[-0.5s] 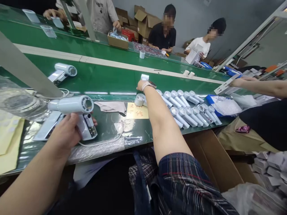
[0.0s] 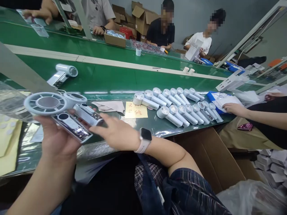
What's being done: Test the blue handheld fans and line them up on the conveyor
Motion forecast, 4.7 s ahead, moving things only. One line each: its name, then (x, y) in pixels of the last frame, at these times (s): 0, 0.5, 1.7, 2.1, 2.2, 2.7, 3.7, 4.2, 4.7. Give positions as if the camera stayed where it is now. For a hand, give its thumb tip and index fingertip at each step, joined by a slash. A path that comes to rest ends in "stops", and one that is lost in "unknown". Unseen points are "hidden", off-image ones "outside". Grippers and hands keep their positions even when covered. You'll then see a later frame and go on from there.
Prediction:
light blue handheld fan: (56, 112) (38, 118) (60, 123) (62, 123) (75, 124) (96, 105) (91, 114) (93, 115) (95, 114)
light blue handheld fan: (81, 107) (53, 106) outside outside outside (103, 126) (106, 117) stops
left hand: (37, 110)/(75, 114) outside/(54, 116) outside/(66, 129) outside/(72, 130) outside/(81, 129) (81, 147)/(100, 126) (93, 134)/(90, 122) (93, 136)/(92, 122) (91, 131)/(96, 124)
right hand: (102, 131)/(95, 128) (105, 139)/(106, 138) (93, 143)/(104, 153) (94, 142)/(105, 151) (98, 139)/(107, 150) (112, 136)/(113, 122) (115, 131)/(119, 123) (116, 131)/(120, 124) (117, 128)/(121, 124)

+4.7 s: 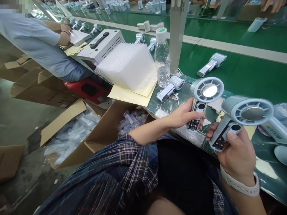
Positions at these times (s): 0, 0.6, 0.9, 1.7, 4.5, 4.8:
light blue handheld fan: (204, 100) (204, 102) (202, 105) (198, 112) hidden hidden
light blue handheld fan: (240, 118) (236, 119) (228, 115) (214, 112) hidden hidden
left hand: (209, 117)/(201, 110) (211, 117)/(202, 109) (205, 110)/(202, 108) (184, 107)/(205, 122) unknown
right hand: (226, 130)/(222, 125) (223, 129)/(220, 122) (219, 123)/(220, 117) (199, 127)/(207, 123) (195, 127)/(208, 122) (194, 125)/(204, 120)

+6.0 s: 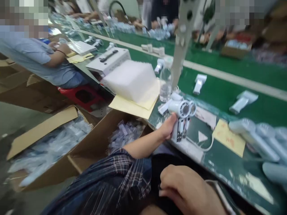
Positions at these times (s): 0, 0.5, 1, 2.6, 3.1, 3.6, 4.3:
light blue handheld fan: (179, 116) (175, 121) (174, 114) (198, 114) (200, 121) (192, 113) (191, 117)
light blue handheld fan: (189, 115) (186, 120) (185, 115) hidden (214, 117) (210, 110) (206, 106)
light blue handheld fan: (243, 102) (243, 102) (243, 102) (256, 102) hidden hidden hidden
left hand: (173, 115)/(185, 123) (166, 114)/(180, 127) (162, 109)/(179, 124) (202, 108)/(200, 115) (200, 122)/(208, 119) (181, 111)/(197, 119) (179, 122)/(193, 125)
right hand: (166, 174)/(171, 180) outside (201, 24)/(222, 34) (247, 96)/(253, 94) (211, 131)/(220, 106) (202, 142)/(198, 141) (201, 137)/(197, 145)

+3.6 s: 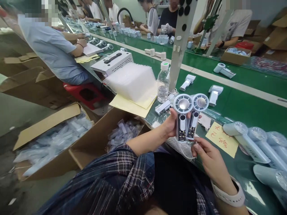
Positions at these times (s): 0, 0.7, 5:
light blue handheld fan: (183, 113) (181, 116) (175, 130)
light blue handheld fan: (198, 110) (194, 107) (185, 116)
left hand: (171, 110)/(188, 119) (168, 120)/(184, 124) (175, 149)/(181, 140)
right hand: (193, 141)/(190, 140) (191, 136)/(188, 144) (182, 127)/(196, 125)

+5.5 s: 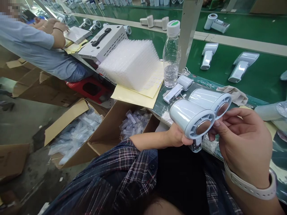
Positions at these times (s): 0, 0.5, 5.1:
light blue handheld fan: (193, 119) (194, 116) (191, 108)
light blue handheld fan: (213, 107) (221, 114) (208, 110)
right hand: (205, 122)/(226, 117) (209, 125)/(217, 109) outside

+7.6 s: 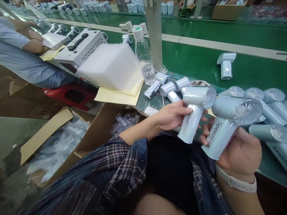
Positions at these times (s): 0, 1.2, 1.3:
light blue handheld fan: (231, 121) (229, 142) (230, 145)
light blue handheld fan: (196, 109) (192, 132) (191, 134)
left hand: (199, 110)/(203, 104) (196, 125)/(205, 123) (194, 124)/(206, 126)
right hand: (235, 120)/(217, 118) (203, 141)/(216, 126) (207, 140)/(214, 129)

